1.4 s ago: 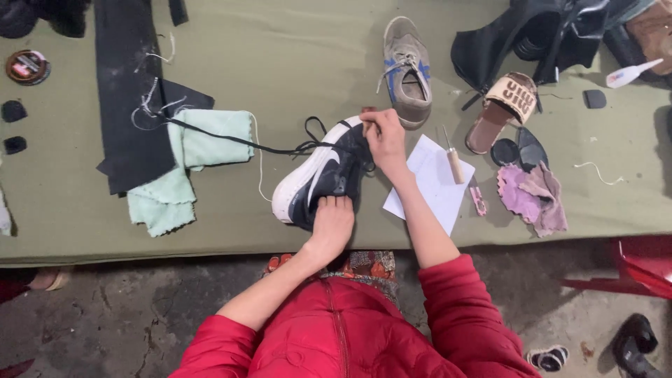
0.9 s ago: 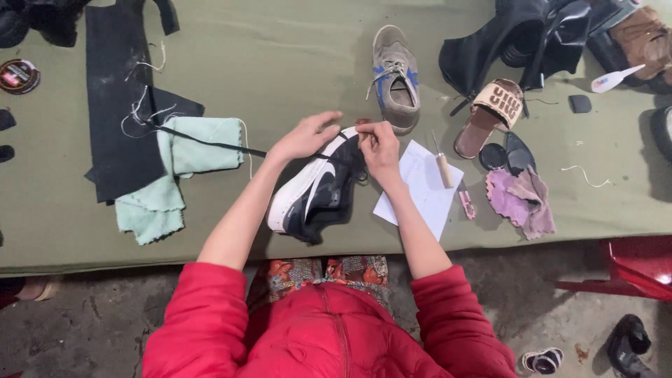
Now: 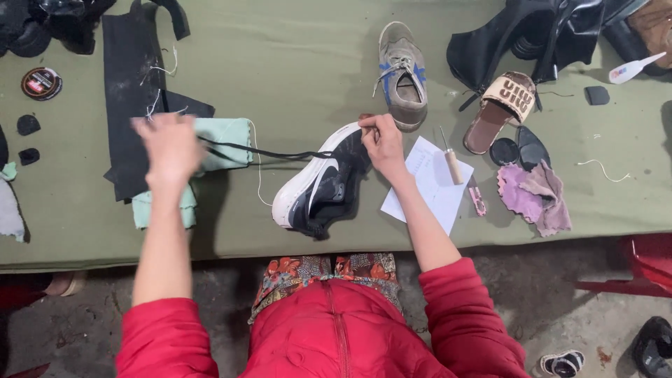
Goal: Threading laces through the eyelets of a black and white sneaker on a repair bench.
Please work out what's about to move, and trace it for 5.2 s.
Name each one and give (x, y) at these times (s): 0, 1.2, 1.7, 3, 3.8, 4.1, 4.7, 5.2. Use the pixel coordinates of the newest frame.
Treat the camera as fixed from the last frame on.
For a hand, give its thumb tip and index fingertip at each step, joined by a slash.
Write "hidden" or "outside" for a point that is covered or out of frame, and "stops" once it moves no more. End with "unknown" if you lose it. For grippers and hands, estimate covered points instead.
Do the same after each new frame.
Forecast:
black and white sneaker with black laces: (323, 181) (327, 188) (329, 196) (318, 128) (318, 148) stops
small brown shoe brush: (366, 119) (366, 129) (357, 125) (396, 113) (513, 151) (358, 125) (360, 114) (337, 114)
left hand: (208, 139)/(199, 124) (342, 180)/(327, 143) (338, 180)/(332, 155) (295, 143)/(306, 135) (314, 190)/(312, 180) (305, 178)/(312, 176) (289, 162)/(298, 157) (301, 169)/(279, 130)
right hand: (369, 130)/(361, 123) (371, 144)/(358, 136) (362, 131)/(350, 128) (410, 106)/(398, 99) (510, 148)/(510, 140) (369, 129)/(360, 123) (357, 125)/(351, 117) (344, 127)/(336, 121)

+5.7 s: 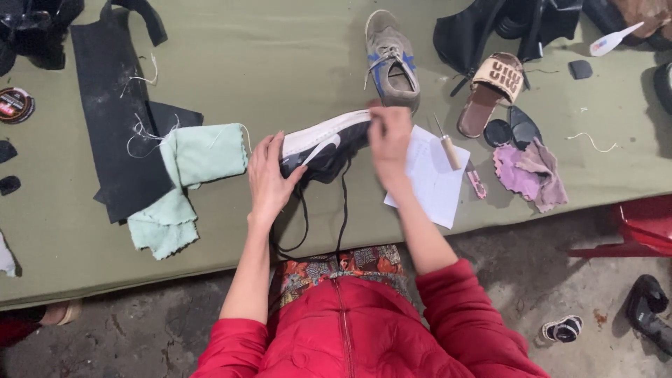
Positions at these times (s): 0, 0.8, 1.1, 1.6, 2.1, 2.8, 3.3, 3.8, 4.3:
black and white sneaker with black laces: (320, 145) (354, 147) (354, 149) (347, 153) (344, 153) (345, 151) (360, 125) (379, 123) (351, 133)
small brown shoe brush: (375, 107) (526, 131) (504, 134) (354, 141) (321, 153) (337, 147) (518, 122) (519, 93) (397, 94)
left hand: (305, 167)/(283, 133) (336, 179)/(312, 149) (334, 186)/(300, 148) (331, 195)/(297, 157) (334, 192)/(303, 152) (333, 188)/(301, 145) (357, 157)/(335, 93) (381, 153)/(360, 95) (364, 156)/(324, 100)
right hand: (375, 120)/(368, 113) (527, 135)/(529, 125) (508, 134)/(507, 127) (367, 150)/(358, 140) (340, 158)/(330, 153) (350, 147)/(343, 143) (521, 129)/(520, 119) (518, 102)/(516, 94) (404, 106)/(392, 98)

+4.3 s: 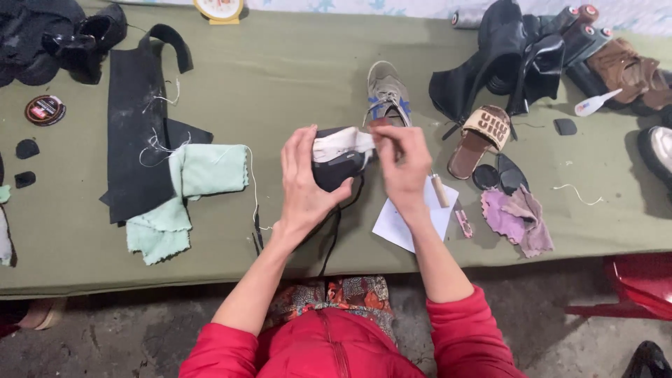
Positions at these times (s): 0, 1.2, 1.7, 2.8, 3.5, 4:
black and white sneaker with black laces: (338, 158) (342, 129) (339, 120) (324, 142) (319, 149) (319, 149)
small brown shoe brush: (378, 126) (378, 88) (338, 96) (380, 172) (380, 172) hidden
left hand: (350, 181)/(316, 126) (362, 155)/(311, 97) (363, 147)/(320, 96) (287, 171)/(305, 176) (344, 215)/(345, 204) (272, 202)/(278, 191)
right hand: (385, 138)/(374, 129) (381, 109)/(362, 98) (355, 112)/(340, 100) (345, 172)/(341, 161) (353, 190)/(341, 174) (379, 179)/(368, 166)

